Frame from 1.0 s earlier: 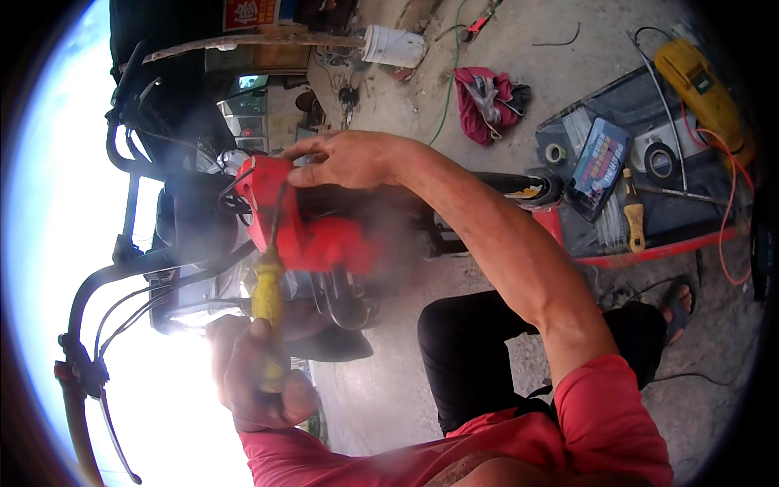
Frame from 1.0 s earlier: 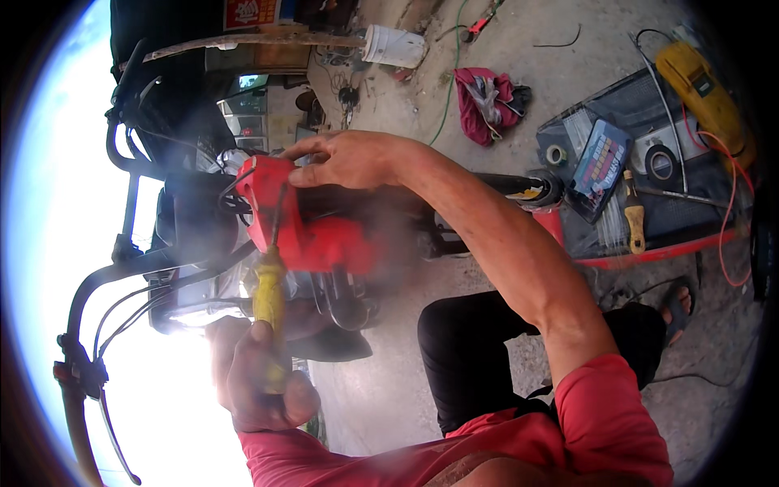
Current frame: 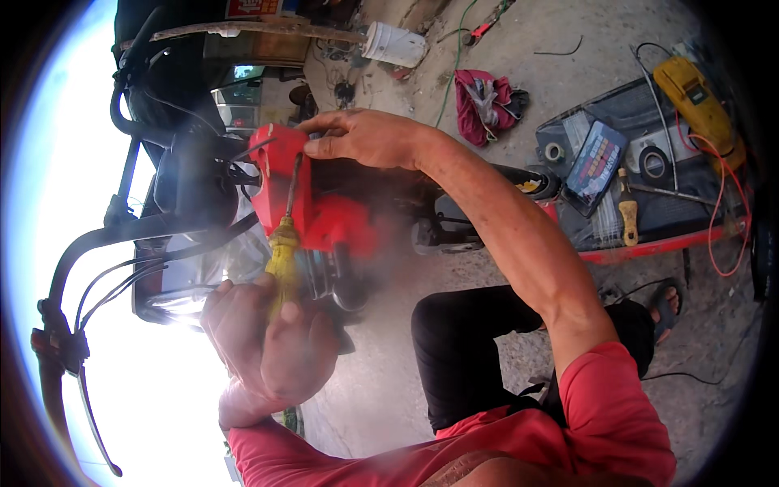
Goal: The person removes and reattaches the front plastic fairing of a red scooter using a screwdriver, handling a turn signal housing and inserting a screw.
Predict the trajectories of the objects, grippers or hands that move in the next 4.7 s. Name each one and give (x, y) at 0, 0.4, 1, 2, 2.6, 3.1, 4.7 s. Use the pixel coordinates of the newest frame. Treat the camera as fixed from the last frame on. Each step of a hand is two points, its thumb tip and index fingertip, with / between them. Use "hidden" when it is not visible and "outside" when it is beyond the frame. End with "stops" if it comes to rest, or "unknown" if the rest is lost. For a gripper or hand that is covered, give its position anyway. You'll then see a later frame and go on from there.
yellow-handled screwdriver: (282, 258) (285, 257) (286, 256) (295, 271) (298, 270) (302, 271) (288, 268)
left hand: (303, 317)/(285, 297) (293, 320)/(297, 306) (296, 321)/(284, 300) (321, 318)/(295, 300) (315, 317)/(286, 287) (349, 337)/(292, 284) (306, 318)/(292, 299)
right hand: (305, 149)/(299, 135) (304, 153)/(298, 136) (302, 151)/(299, 135) (310, 135)/(296, 132) (308, 135)/(292, 132) (309, 137)/(295, 129) (314, 146)/(313, 123)

